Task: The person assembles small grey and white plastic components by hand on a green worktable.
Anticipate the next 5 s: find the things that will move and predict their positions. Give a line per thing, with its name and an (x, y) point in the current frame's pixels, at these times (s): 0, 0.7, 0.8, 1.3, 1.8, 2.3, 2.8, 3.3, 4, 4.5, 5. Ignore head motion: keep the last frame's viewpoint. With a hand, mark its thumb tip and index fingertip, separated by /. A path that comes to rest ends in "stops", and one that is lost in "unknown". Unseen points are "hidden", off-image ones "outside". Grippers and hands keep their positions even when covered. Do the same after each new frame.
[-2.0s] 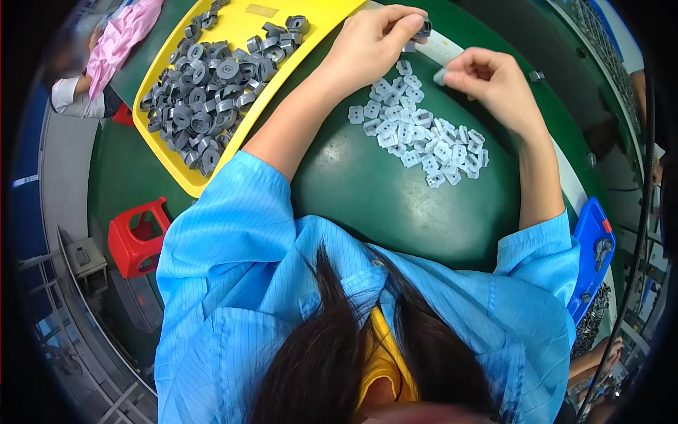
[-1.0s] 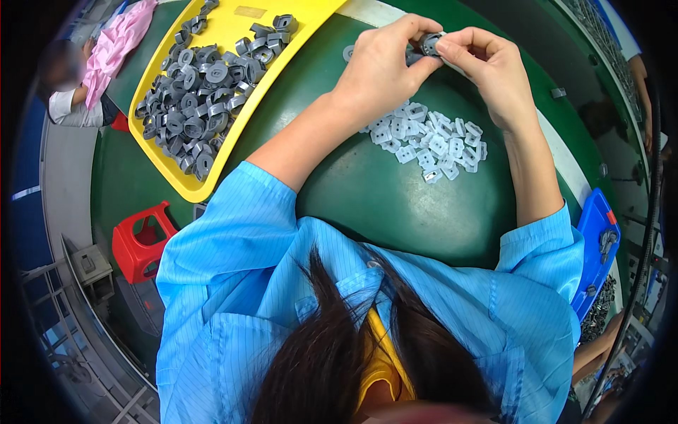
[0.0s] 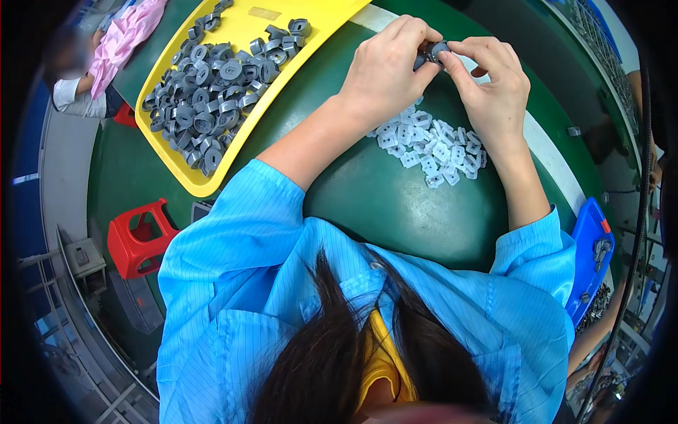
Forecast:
grey round plastic housing: (438, 51) (451, 83) (452, 84) (449, 65) (463, 61) (525, 100) (579, 150) stops
grey round plastic housing: hidden hidden hidden hidden hidden (391, 21) (431, 40) (443, 49) (453, 73) (458, 53) (548, 97)
grey round plastic housing: hidden hidden hidden hidden hidden hidden (405, 47) (422, 58) (428, 62) (415, 32) (400, 27)
small white plastic insert: hidden (452, 83) (452, 84) (448, 65) (462, 61) hidden hidden hidden hidden hidden hidden
left hand: (433, 63)/(432, 43) (447, 95)/(457, 72) (448, 96)/(458, 74) (445, 79)/(449, 56) (451, 77)/(442, 58) (389, 29)/(389, 16) (431, 62)/(428, 29) (440, 57)/(434, 35) (448, 84)/(454, 62) (405, 32)/(418, 26) (398, 26)/(397, 17)
right hand: (443, 57)/(451, 51) (456, 82)/(454, 78) (454, 86)/(452, 79) (462, 59)/(449, 55) (470, 56)/(457, 42) (459, 52)/(456, 43) (429, 102)/(427, 87) (450, 48)/(448, 43) (458, 73)/(451, 65) (450, 53)/(452, 38) (447, 56)/(444, 47)

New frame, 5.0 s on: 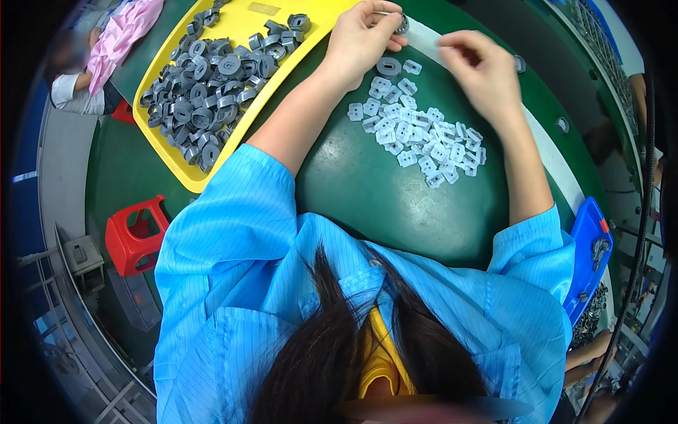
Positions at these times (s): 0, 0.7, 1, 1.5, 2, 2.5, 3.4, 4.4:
grey round plastic housing: (399, 22) (441, 45) (438, 53) (443, 63) (462, 49) (510, 83) (583, 164) (583, 164)
grey round plastic housing: hidden hidden hidden hidden hidden hidden (396, 42) (436, 45)
small white plastic insert: hidden hidden hidden hidden hidden hidden (408, 87) (431, 43)
left hand: (397, 21)/(396, 13) (435, 64)/(427, 35) (436, 64)/(441, 40) (440, 68)/(455, 46) (450, 64)/(457, 26) (307, 25)/(292, 10) (406, 57)/(404, 27) (435, 63)/(435, 30)
right hand: (446, 51)/(444, 43) (442, 44)/(442, 39) (447, 56)/(452, 49) (451, 64)/(445, 60) (469, 45)/(453, 34) (507, 38)/(514, 24) (419, 95)/(415, 84) (441, 42)/(443, 42)

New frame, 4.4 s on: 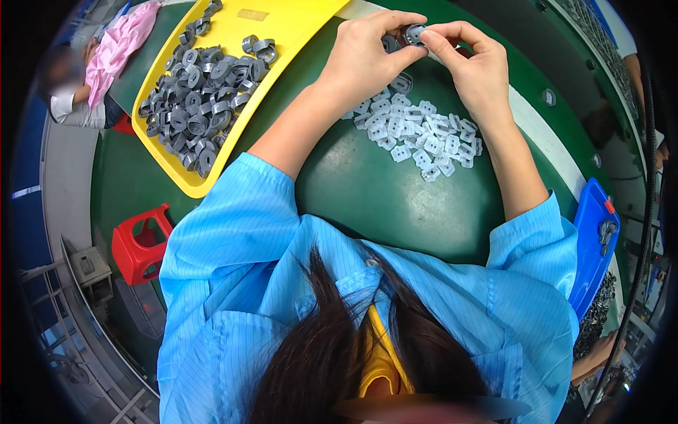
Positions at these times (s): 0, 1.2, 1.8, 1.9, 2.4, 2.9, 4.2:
grey round plastic housing: (414, 35) (434, 44) (479, 46) (489, 47) stops
grey round plastic housing: hidden hidden (391, 23) (383, 22) (382, 23) (378, 14) (417, 21)
small white plastic insert: (415, 35) (433, 42) hidden hidden hidden hidden hidden
left hand: (421, 55)/(419, 23) (432, 58)/(440, 25) (398, 41)/(393, 19) (381, 13)/outside (371, 2)/(385, 2) (379, 11)/(379, 3) (423, 37)/(415, 8)
right hand: (425, 33)/(427, 33) (436, 40)/(428, 29) (458, 59)/(451, 49) (437, 109)/(425, 97) (463, 166)/(448, 110) (439, 66)/(433, 52) (426, 19)/(423, 14)

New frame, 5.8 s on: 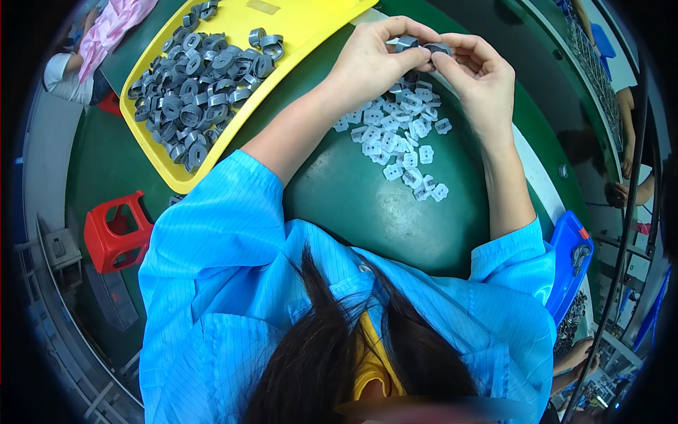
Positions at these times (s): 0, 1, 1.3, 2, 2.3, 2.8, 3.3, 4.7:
grey round plastic housing: (436, 50) (473, 58) hidden hidden hidden (573, 189) stops
grey round plastic housing: (407, 43) (377, 31) (377, 30) (419, 51) (419, 53) (419, 69) (421, 50) (469, 49)
small white plastic insert: hidden hidden hidden (427, 48) (423, 51) (422, 50) (422, 49) (467, 47)
left hand: (427, 58)/(433, 42) (387, 46)/(392, 29) (387, 42)/(392, 29) (415, 28)/(431, 44) (425, 36)/(428, 62) (439, 39)/(431, 44) (415, 26)/(421, 29) (384, 103)/(414, 90)
right hand: (436, 53)/(435, 43) (466, 58)/(471, 49) (458, 67)/(461, 65) (434, 55)/(437, 50) (429, 54)/(435, 48) (423, 65)/(421, 55) (430, 54)/(434, 45) (468, 52)/(468, 43)

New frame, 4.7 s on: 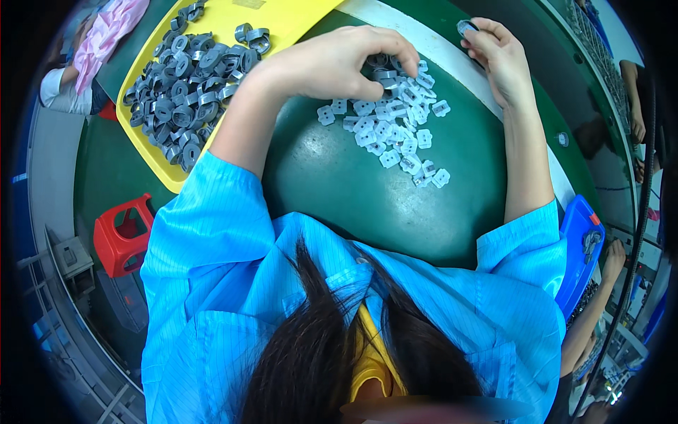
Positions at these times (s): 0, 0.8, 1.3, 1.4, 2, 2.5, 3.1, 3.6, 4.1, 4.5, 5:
grey round plastic housing: (467, 29) hidden hidden hidden hidden hidden hidden (556, 140) stops
grey round plastic housing: hidden (411, 27) (433, 45) (431, 47) (444, 47) (499, 41) (499, 46) (527, 77) stops
grey round plastic housing: hidden hidden hidden hidden (400, 44) (393, 19) (399, 21) (400, 30) (384, 87) (390, 84) (399, 81)
small white plastic insert: hidden (450, 42) (429, 41) (429, 38) hidden hidden hidden hidden hidden hidden hidden
small white plastic insert: hidden hidden hidden hidden hidden hidden hidden (428, 69) (432, 59) (428, 45) (439, 41)
left hand: (378, 87)/(409, 72) (422, 54)/(415, 20) (430, 66)/(443, 22) (430, 67)/(439, 24) (407, 53)/(407, 19) (406, 37)/(409, 12) (389, 13)/(394, 7) (395, 9)/(400, 7) (419, 58)/(408, 54) (417, 61)/(415, 51) (430, 50)/(426, 47)
right hand: (465, 32)/(465, 22) (452, 56)/(451, 53) (429, 54)/(433, 48) (432, 50)/(437, 41) (443, 50)/(439, 40) (496, 42)/(499, 35) (496, 46)/(502, 39) (431, 71)/(439, 67) (434, 63)/(435, 51) (435, 46)/(429, 42) (443, 39)/(433, 38)

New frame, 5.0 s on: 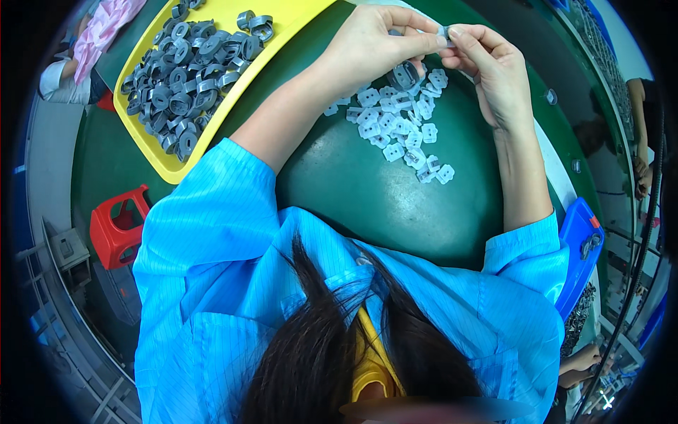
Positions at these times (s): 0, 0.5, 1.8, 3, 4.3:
grey round plastic housing: (404, 75) (393, 76) (434, 46) hidden hidden
left hand: (437, 45)/(432, 42) (439, 43)/(443, 60) (442, 51)/(466, 10) (438, 36)/(439, 27) (441, 56)/(451, 26)
right hand: (450, 34)/(440, 34) (461, 38)/(442, 24) (451, 38)/(440, 34) (509, 39)/(512, 29) (441, 42)/(438, 33)

